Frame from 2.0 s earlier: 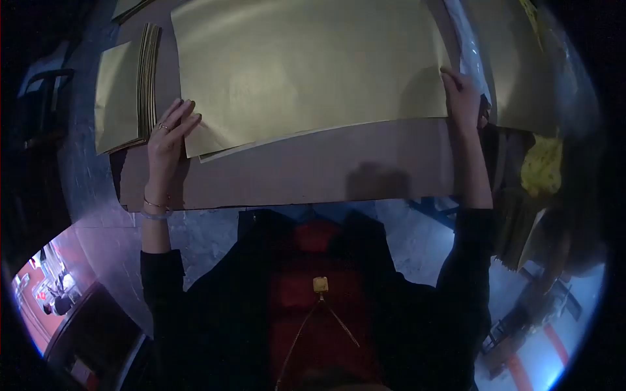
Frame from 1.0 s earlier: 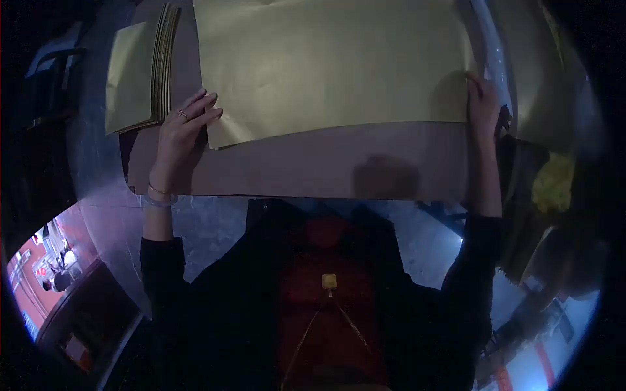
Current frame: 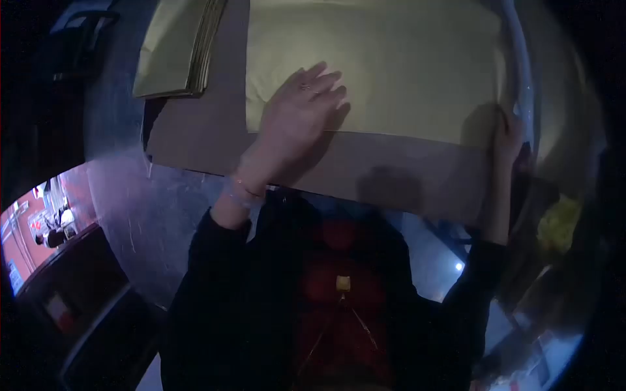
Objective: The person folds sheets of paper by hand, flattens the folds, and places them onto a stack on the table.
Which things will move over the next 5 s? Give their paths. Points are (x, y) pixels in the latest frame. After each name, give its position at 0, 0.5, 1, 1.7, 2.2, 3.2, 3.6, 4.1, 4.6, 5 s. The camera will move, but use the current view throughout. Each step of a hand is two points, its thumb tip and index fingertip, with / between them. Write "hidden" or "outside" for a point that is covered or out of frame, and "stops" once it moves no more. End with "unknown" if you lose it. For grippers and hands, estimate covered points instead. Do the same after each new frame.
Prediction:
gold paper sheet: (377, 64) (376, 56) (380, 59) (377, 60) (380, 60) (415, 65) (419, 66) (383, 50) (369, 47) (372, 44)
left hand: (331, 105)/(344, 96) (390, 126)/(393, 98) (385, 134)/(392, 106) (384, 135)/(388, 109) (386, 140)/(393, 114) (380, 135)/(391, 112) stops
right hand: (501, 115)/(500, 105) (502, 116)/(500, 106) (501, 115)/(501, 106) (499, 116)/(499, 107) (500, 118)/(499, 109) (518, 128)/(519, 114) (525, 145)/(522, 132) (407, 120)/(408, 89) unknown

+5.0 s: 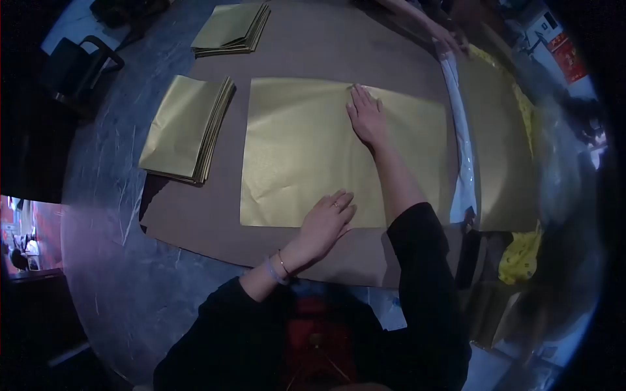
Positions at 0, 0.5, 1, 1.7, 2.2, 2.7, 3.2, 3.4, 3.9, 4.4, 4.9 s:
gold paper sheet: (342, 152) (340, 152) (346, 153) (347, 155) (356, 155) (348, 154) (350, 156) (352, 151) (373, 133) (381, 218) (328, 233)
left hand: (348, 226)/(354, 208) (344, 135)/(344, 113) (349, 99)/(343, 82) (280, 86)/(263, 74) (273, 89)/(261, 75) (272, 88)/(259, 74) (269, 88)/(247, 79) (276, 81)/(251, 70) (415, 225)/(386, 164) (327, 285)/(341, 275) (248, 297)/(261, 291)

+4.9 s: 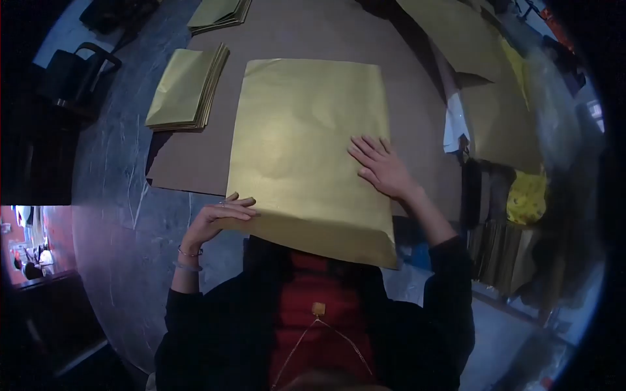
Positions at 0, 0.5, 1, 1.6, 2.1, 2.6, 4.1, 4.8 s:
gold paper sheet: (311, 156) (307, 106) (312, 102) (312, 103) (303, 100) (305, 102) (311, 100) (308, 105)
left hand: (238, 223)/(250, 217) (230, 85)/(235, 95) (232, 142)/(219, 127) (237, 146)/(235, 140) stops
right hand: (361, 170)/(352, 147) (406, 133)/(391, 139) (387, 129)/(384, 121) (386, 120)/(383, 114) (384, 119)/(382, 113) (385, 121)/(382, 113) (381, 88)/(382, 74) (382, 93)/(381, 70)

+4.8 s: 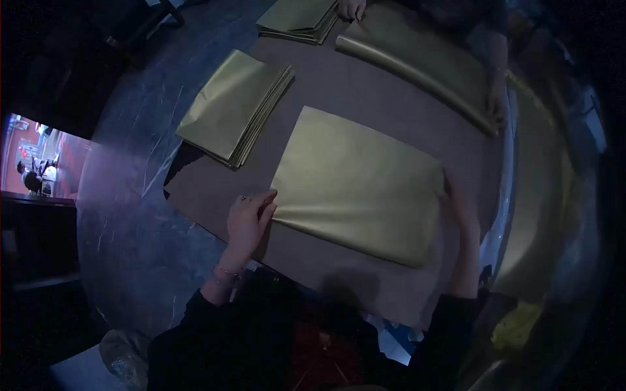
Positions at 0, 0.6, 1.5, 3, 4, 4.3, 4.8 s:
gold paper sheet: (360, 186) (359, 187) (371, 199) (374, 199) (361, 190) (359, 186) (354, 186)
left hand: (272, 206)/(272, 193) (398, 177)/(401, 152) (409, 176)/(413, 149) (406, 176)/(410, 149) (408, 175)/(410, 148) (406, 176)/(407, 149) (388, 185)/(382, 156)
right hand: (438, 193)/(447, 167) (437, 190)/(446, 166) (429, 174)/(438, 155) (421, 266)/(415, 276) (430, 180)/(444, 163) (425, 179)/(438, 164) (422, 180)/(435, 163)

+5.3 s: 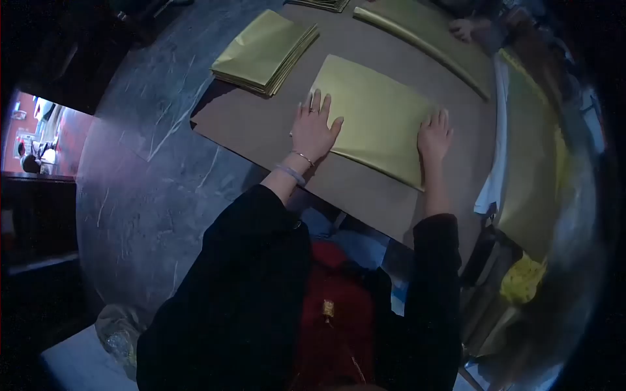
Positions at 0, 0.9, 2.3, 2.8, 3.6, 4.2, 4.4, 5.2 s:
gold paper sheet: (374, 119) (381, 124) (375, 121) (381, 122) (376, 121) (371, 117) (357, 108) (341, 99)
left hand: (341, 119)/(327, 94) (327, 115)/(322, 94) (356, 147)/(351, 117) (362, 161)/(337, 110) (345, 153)/(317, 116) (365, 196)/(374, 165) (365, 198)/(373, 169) (302, 161)/(298, 136)
right hand: (427, 117)/(438, 107) (392, 146)/(406, 131) (431, 117)/(445, 110) (332, 81)/(333, 64) (434, 179)/(435, 192) (431, 170)/(425, 165) (390, 142)/(396, 134) (325, 148)/(317, 118)

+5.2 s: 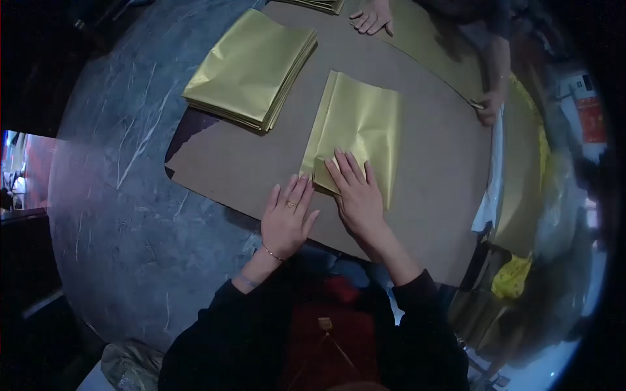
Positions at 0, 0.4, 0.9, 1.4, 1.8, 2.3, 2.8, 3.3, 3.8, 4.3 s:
left hand: (314, 212)/(309, 184) (312, 214)/(307, 185) (305, 210)/(298, 183) (304, 208)/(295, 181) (306, 208)/(305, 180) (309, 201)/(308, 182) (308, 200)/(306, 182) (309, 201)/(314, 177) (313, 203)/(310, 176) (346, 218)/(356, 192)
right hand: (338, 192)/(329, 159) (326, 189)/(320, 155) (313, 189)/(317, 155) (305, 193)/(313, 154) unknown

